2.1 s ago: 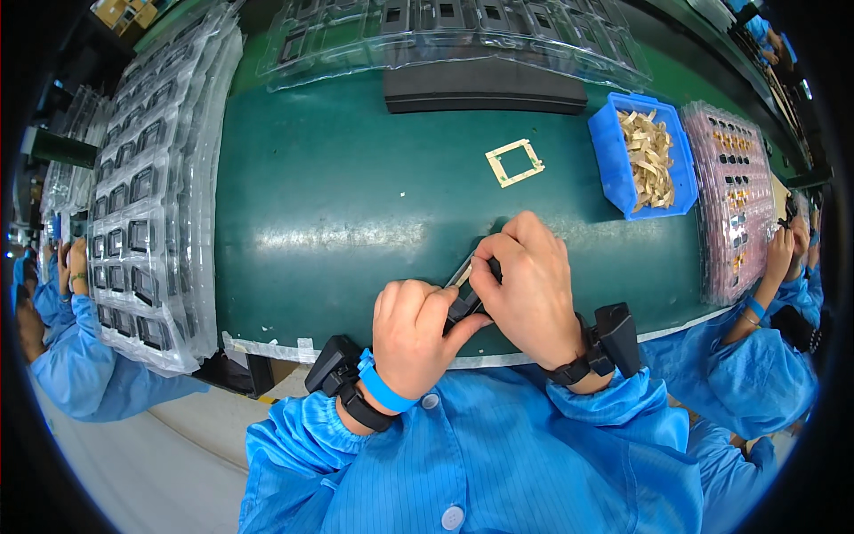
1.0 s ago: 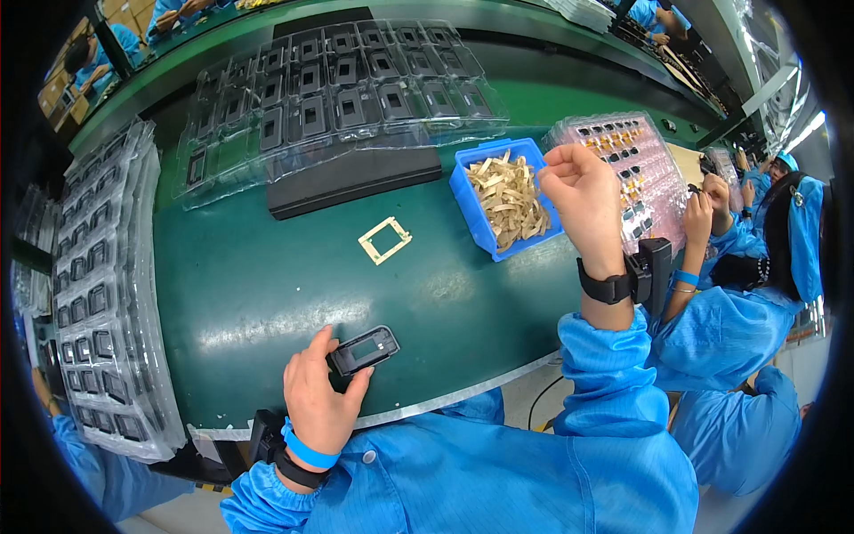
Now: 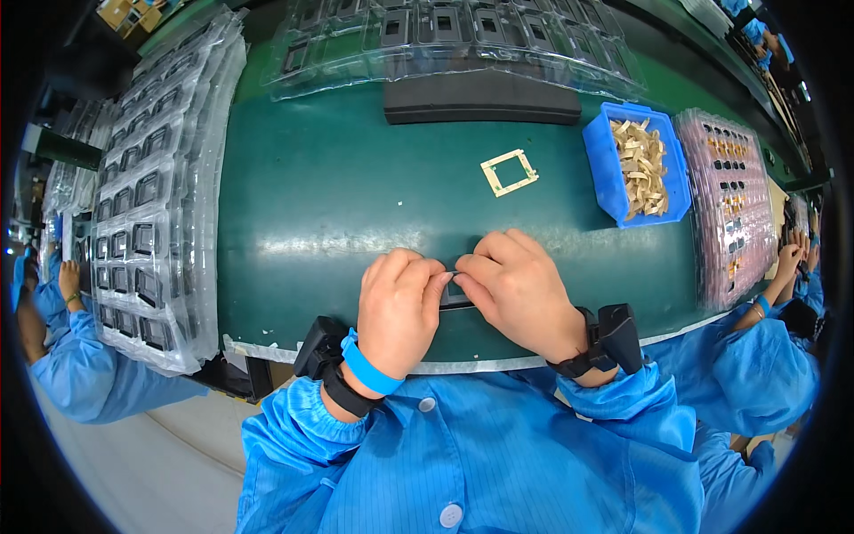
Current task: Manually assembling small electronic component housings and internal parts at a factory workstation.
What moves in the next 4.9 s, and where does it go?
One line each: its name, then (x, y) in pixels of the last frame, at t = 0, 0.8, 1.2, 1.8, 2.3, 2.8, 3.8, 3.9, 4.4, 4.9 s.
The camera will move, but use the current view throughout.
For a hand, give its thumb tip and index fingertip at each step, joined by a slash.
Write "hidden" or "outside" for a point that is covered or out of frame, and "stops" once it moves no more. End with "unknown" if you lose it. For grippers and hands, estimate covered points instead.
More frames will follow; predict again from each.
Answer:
black plastic housing with window: (454, 290) (496, 41) (351, 36) (341, 40) stops
black plastic housing with window: (394, 27) (394, 27) (398, 27) (404, 29) (421, 232) (467, 282) (474, 282) stops
rectangular adhesive frame with tan backing: (508, 172) (508, 172) (508, 172) (508, 172) (508, 172) (501, 184) (478, 232) (478, 229) (494, 236) (465, 224)
left hand: (440, 275)/(437, 272) (445, 278)/(438, 261) (458, 279)/(454, 264) (465, 282)/(461, 274) (416, 246)/(431, 231) (451, 278)/(446, 261) (455, 232)/(447, 220) (451, 229)/(444, 222) (460, 250)/(455, 248) (442, 257)/(440, 254)
right hand: (470, 278)/(468, 270) (528, 56)/(529, 61) (369, 29)/(373, 20) (398, 35)/(414, 31) (423, 238)/(429, 244) (510, 175)/(521, 160) (481, 210)/(487, 197) (481, 209)/(488, 199) (477, 211)/(489, 205) (462, 249)/(468, 236)

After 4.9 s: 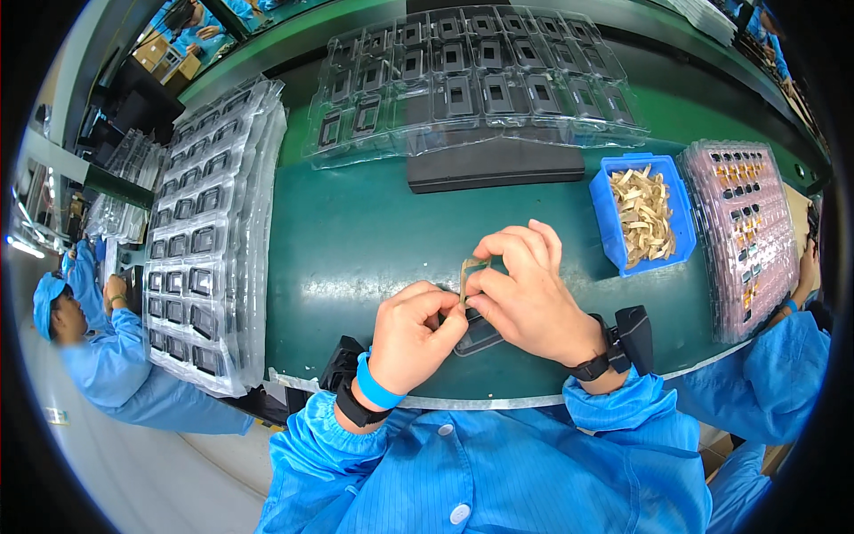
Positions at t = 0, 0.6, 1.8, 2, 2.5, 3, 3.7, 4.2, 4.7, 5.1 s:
rectangular adhesive frame with tan backing: (476, 283) (470, 292) (516, 305) (499, 302) (510, 285) (635, 234) (685, 216) (684, 217) (618, 240) (536, 285)
left hand: (460, 310)/(458, 307) (452, 312)/(461, 317) (477, 317)/(476, 316) (493, 312)/(495, 309) (500, 311)/(501, 314) (510, 290)/(511, 290) (597, 191)/(596, 181) (600, 200)/(601, 194) (580, 219)/(574, 229) (501, 261)/(498, 273)
right hand: (477, 303)/(480, 292) (479, 306)/(483, 301) (537, 292)/(536, 285) (521, 311)/(520, 296) (523, 325)/(521, 307) (646, 254)/(650, 249) (683, 233)/(688, 228) (682, 234)/(684, 229) (591, 275)/(602, 264) (556, 286)/(564, 275)

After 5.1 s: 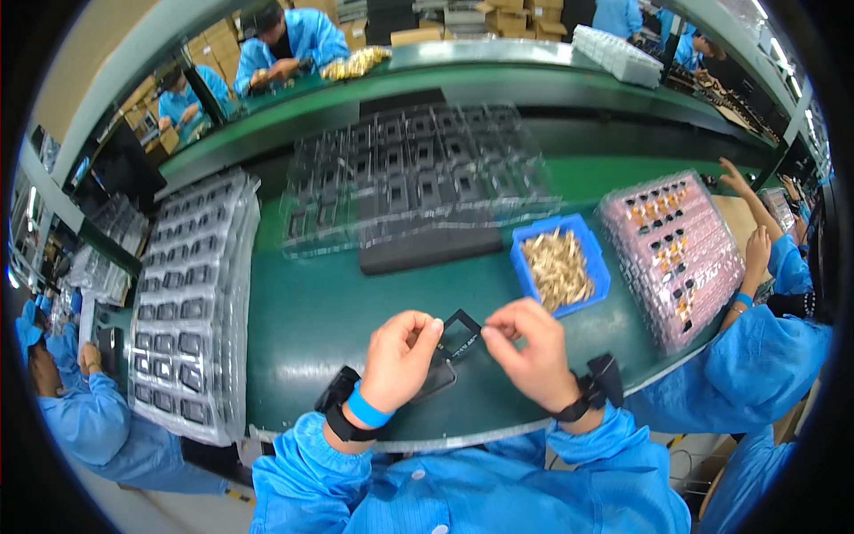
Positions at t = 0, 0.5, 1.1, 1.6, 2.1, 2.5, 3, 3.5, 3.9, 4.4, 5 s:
rectangular adhesive frame with tan backing: (459, 335) (441, 371) (436, 383) (436, 385) (435, 383) (436, 384) (436, 383) (435, 384) (435, 384) (435, 384) (430, 380)
left hand: (437, 324)/(437, 334) (427, 367)/(420, 362) (428, 412)/(404, 373) (428, 412)/(417, 398) (429, 411)/(418, 397) (429, 412)/(419, 397) (429, 411)/(419, 398) (430, 411)/(418, 390) unknown
right hand: (482, 337)/(487, 327) (456, 365)/(464, 361) (448, 376)/(455, 374) (449, 375)/(456, 374) (450, 372)/(457, 371) (450, 374)/(456, 373) (450, 373)/(456, 371) (450, 374)/(454, 369) (449, 374)/(454, 370) (450, 376)/(455, 370) (451, 366)/(453, 356)

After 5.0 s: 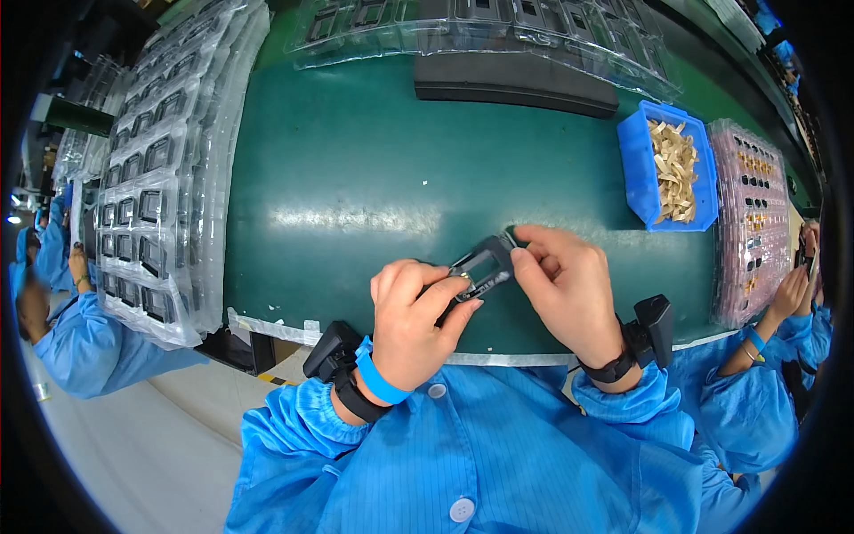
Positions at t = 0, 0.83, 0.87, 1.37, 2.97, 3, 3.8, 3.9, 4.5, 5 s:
left hand: (473, 307)/(463, 285) (477, 241)/(481, 231) (478, 242)/(482, 231) (482, 244)/(481, 231) (459, 299)/(480, 282) (459, 299)/(479, 283) (455, 299)/(474, 286) (447, 300)/(464, 288) (467, 280)/(464, 250) (459, 252)/(461, 243)
right hand: (520, 255)/(522, 239) (509, 255)/(510, 240) (508, 254)/(510, 239) (509, 245)/(517, 248) (469, 259)/(465, 251) (468, 260)/(465, 251) (656, 215)/(659, 210) (696, 190)/(700, 184) (536, 257)/(536, 239) (498, 260)/(502, 259)

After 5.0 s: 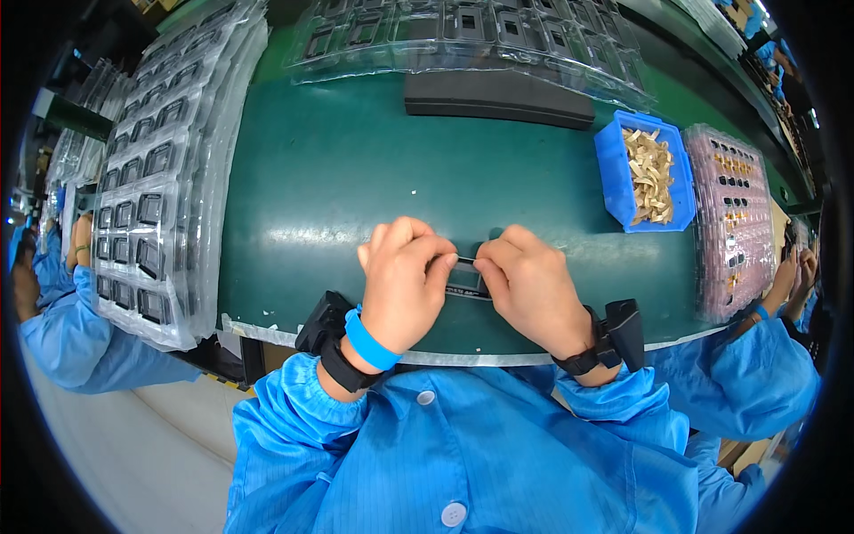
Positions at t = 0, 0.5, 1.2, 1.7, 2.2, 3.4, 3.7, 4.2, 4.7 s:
black plastic housing with window: (463, 278) (465, 263) (453, 273) (447, 273) (469, 282) (460, 277) (460, 273) (474, 255) (475, 256)
left hand: (446, 258)/(447, 249) (467, 281)/(449, 250) (435, 271)/(425, 236) (438, 300)/(425, 258) (467, 314)/(450, 288) (444, 310)/(419, 246) (449, 307)/(428, 237) (473, 278)/(456, 245) (465, 236)/(457, 235)
right hand: (482, 265)/(486, 263) (492, 261)/(495, 263) (488, 265)/(486, 252) (466, 282)/(461, 264) (475, 264)/(495, 257) (670, 172)/(671, 166) (606, 202)/(610, 181) (477, 259)/(483, 243) (491, 242)/(495, 241)

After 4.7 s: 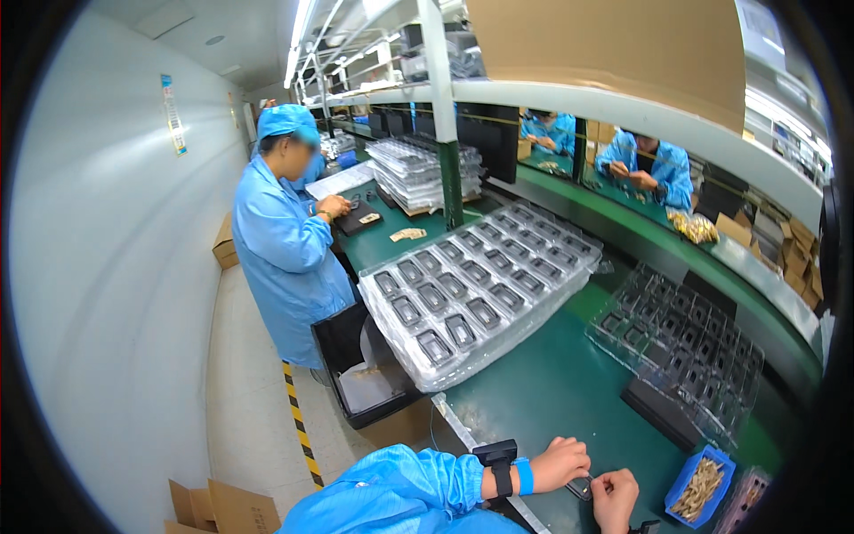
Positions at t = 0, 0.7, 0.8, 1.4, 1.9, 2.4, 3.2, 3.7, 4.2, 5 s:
black plastic housing with window: (580, 486) (585, 481) (585, 480) (585, 480) (584, 482) (583, 484) (554, 466) (547, 343) (692, 331) hidden
left hand: (584, 473)/(580, 471) (589, 463)/(584, 463) (590, 463)/(584, 463) (589, 464)/(584, 462) (590, 464)/(584, 464) (588, 467)/(581, 465) (546, 451)/(547, 445) (525, 459)/(525, 454) (512, 461)/(523, 454) (432, 453)/(441, 449)
right hand: (598, 481)/(599, 483) (592, 471)/(597, 471) (593, 471)/(598, 471) (596, 473)/(601, 473) (596, 474)/(600, 475) (594, 474)/(598, 475) (563, 465)/(571, 464) (557, 345)/(565, 343) (693, 326)/(700, 321) (558, 289)/(560, 295)

